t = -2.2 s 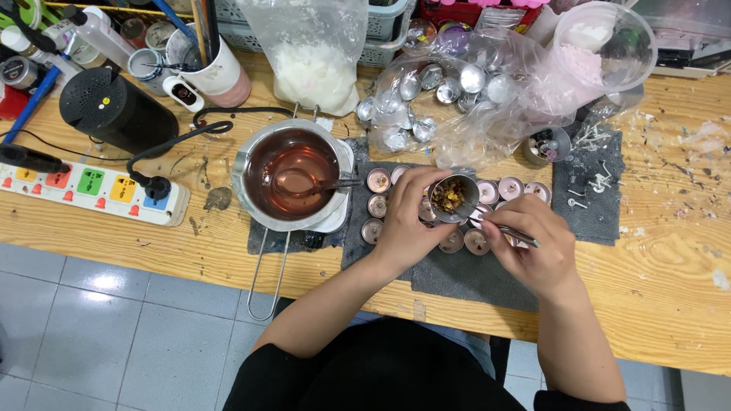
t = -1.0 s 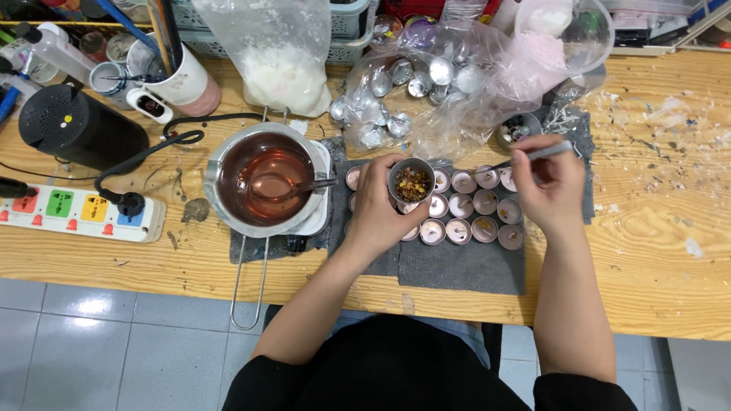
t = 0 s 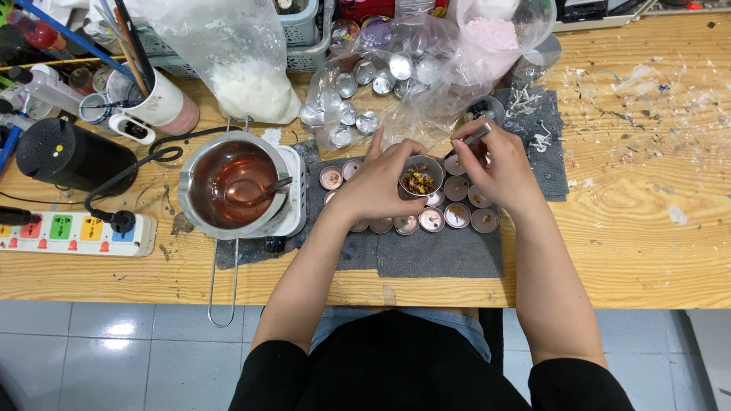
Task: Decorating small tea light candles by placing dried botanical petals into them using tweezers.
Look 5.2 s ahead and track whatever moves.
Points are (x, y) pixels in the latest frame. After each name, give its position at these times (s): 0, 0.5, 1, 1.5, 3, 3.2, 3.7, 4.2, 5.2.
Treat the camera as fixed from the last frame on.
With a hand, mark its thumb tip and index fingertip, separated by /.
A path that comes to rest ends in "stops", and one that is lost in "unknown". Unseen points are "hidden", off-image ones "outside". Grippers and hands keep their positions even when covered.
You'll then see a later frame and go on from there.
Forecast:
small cup of dried yellow-brown petals: (420, 177) (423, 170) (412, 158) (412, 162) (415, 169) stops
metal tweezers: (468, 140) (474, 143) (479, 139) (512, 154) (477, 168) (476, 168) (463, 176) (468, 175) (475, 172)
left hand: (422, 209)/(421, 153) (424, 200)/(430, 149) (415, 191)/(415, 138) (418, 192)/(415, 137) (419, 198)/(412, 145) (423, 198)/(412, 144) (426, 203)/(415, 147) (426, 203)/(417, 147) (427, 197)/(413, 142)
right hand: (455, 143)/(458, 137) (462, 146)/(466, 140) (469, 141)/(473, 136) (507, 147)/(520, 146) (475, 168)/(476, 163) (476, 167)/(477, 164) (458, 177)/(459, 168) (465, 173)/(470, 166) (475, 167)/(481, 166)

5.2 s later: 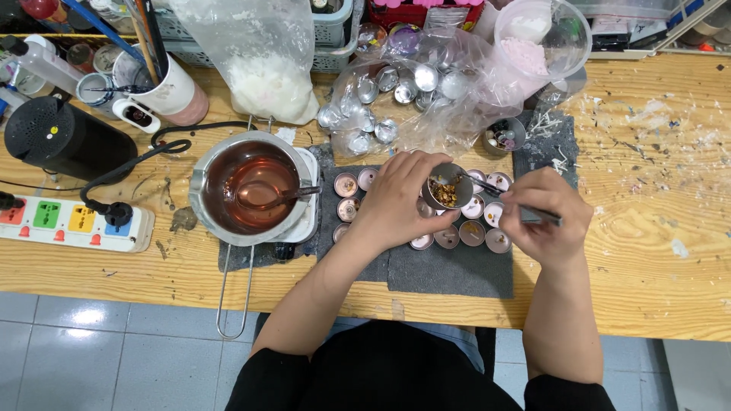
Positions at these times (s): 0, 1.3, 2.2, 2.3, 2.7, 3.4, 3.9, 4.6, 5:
small cup of dried yellow-brown petals: (448, 187) (449, 189) (448, 186) (447, 186) (443, 186) (436, 176) stops
metal tweezers: (511, 198) (521, 182) (493, 214) (502, 212) (528, 198) (525, 183) (514, 179) stops
left hand: (453, 216)/(445, 159) (449, 221)/(449, 162) (446, 218)/(449, 160) (447, 219)/(447, 160) (446, 218)/(444, 160) (443, 206)/(435, 146) stops
right hand: (509, 192)/(520, 192) (524, 178)/(533, 177) (482, 211)/(488, 210) (489, 212)/(498, 207) (525, 195)/(535, 194) (521, 181)/(526, 172) (509, 180)/(514, 174) stops

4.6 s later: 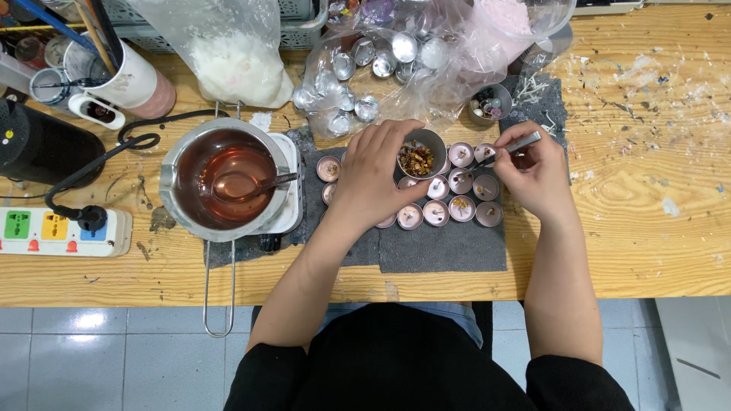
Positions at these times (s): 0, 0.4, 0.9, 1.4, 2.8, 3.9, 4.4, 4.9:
small cup of dried yellow-brown petals: (420, 154) (420, 154) (415, 156) (402, 268) (401, 254) (422, 234) (448, 259) (473, 253)
metal tweezers: (501, 153) (501, 153) (577, 126) (547, 258) (450, 282) (497, 270) (567, 241) (561, 221)
left hand: (430, 185)/(418, 125) (430, 187)/(417, 125) (428, 188)/(414, 125) (410, 293)/(402, 240) (408, 275)/(392, 231) (429, 255)/(412, 212) (457, 282)/(450, 218) (477, 281)/(482, 202)
right hand: (498, 153)/(501, 145) (498, 153)/(501, 145) (584, 130)/(583, 126) (560, 274)/(566, 261) (446, 284)/(452, 281) (487, 270)/(503, 270) (569, 243)/(590, 248) (563, 224)/(580, 221)

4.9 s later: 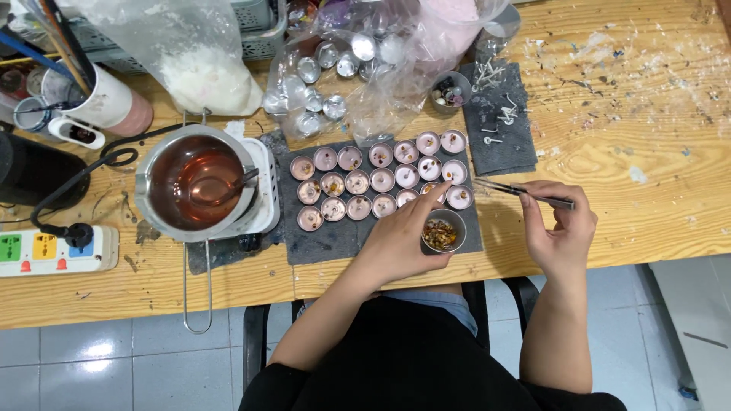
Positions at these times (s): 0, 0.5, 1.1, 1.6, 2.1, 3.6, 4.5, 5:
small cup of dried yellow-brown petals: (442, 232) (433, 222) (433, 231) (419, 233) (397, 235) (358, 271) (346, 249) (344, 249)
metal tweezers: (523, 193) (524, 211) (509, 202) (525, 216) (445, 260) (426, 242) (349, 217) (350, 213)
left hand: (449, 258)/(446, 182) (434, 248)/(433, 196) (434, 257)/(435, 206) (422, 259)/(417, 209) (407, 260)/(390, 212) (365, 296)/(353, 250) (359, 271)/(334, 222) (358, 269)/(332, 224)
right hand: (525, 196)/(540, 191) (525, 214)/(538, 209) (508, 205)/(520, 200) (526, 219)/(541, 215) (444, 262)/(451, 256) (427, 240)/(442, 242) (361, 229)/(355, 224) (364, 226)/(361, 223)

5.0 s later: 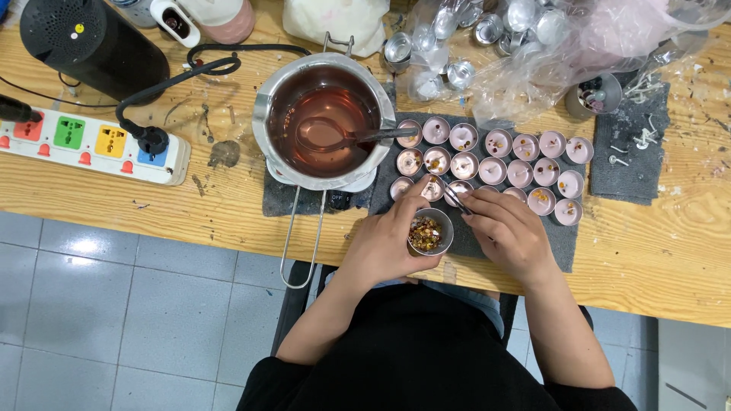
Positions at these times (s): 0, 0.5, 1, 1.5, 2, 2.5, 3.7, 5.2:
small cup of dried yellow-brown petals: (428, 233) (438, 218) (465, 219) (459, 217) (459, 219) (444, 218) (451, 247) (441, 257)
metal tweezers: (456, 200) (558, 238) (525, 263) (555, 258) (528, 256) (560, 250) (525, 227) (515, 217)
left hand: (437, 258)/(422, 203) (447, 240)/(436, 191) (467, 236)/(466, 194) (464, 239)/(458, 192) (466, 240)/(459, 192) (454, 241)/(440, 189) (449, 277)/(461, 212) (440, 282)/(438, 227)
right hand: (465, 216)/(473, 214) (533, 230)/(562, 231) (506, 250)/(524, 253) (530, 250)/(553, 250) (496, 250)/(517, 250) (539, 245)/(566, 247) (506, 229)/(524, 225) (498, 217)/(511, 213)

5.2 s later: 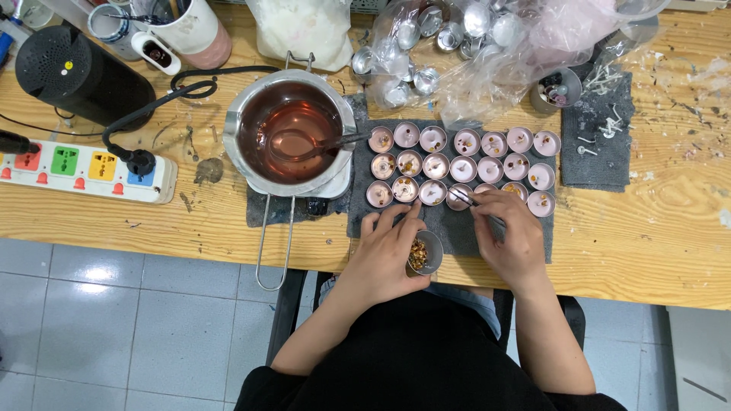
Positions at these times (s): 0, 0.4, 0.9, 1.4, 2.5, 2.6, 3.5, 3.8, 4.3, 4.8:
small cup of dried yellow-brown petals: (423, 253) (423, 254) (424, 259) (444, 256) (477, 226) (481, 224) (559, 232) (644, 166) (610, 106) (612, 100)
metal tweezers: (474, 205) (476, 206) (543, 237) (608, 236) (640, 183) (629, 179) (700, 215) (700, 215) (700, 215) hidden
left hand: (424, 279)/(418, 225) (424, 278)/(419, 223) (428, 287)/(425, 226) (443, 285)/(447, 228) (480, 253)/(485, 194) (486, 251)/(491, 187) (513, 270)/(516, 205) (480, 239)/(481, 207) (475, 207)/(474, 172) (481, 176)/(480, 138)
right hand: (473, 211)/(483, 205) (474, 212)/(483, 208) (528, 232)/(545, 230) (580, 232)/(608, 234) (628, 195)/(629, 197) (619, 196)/(622, 200) (531, 253)/(587, 216) (623, 181)/(703, 149) (587, 122)/(643, 80) (574, 113)/(629, 63)

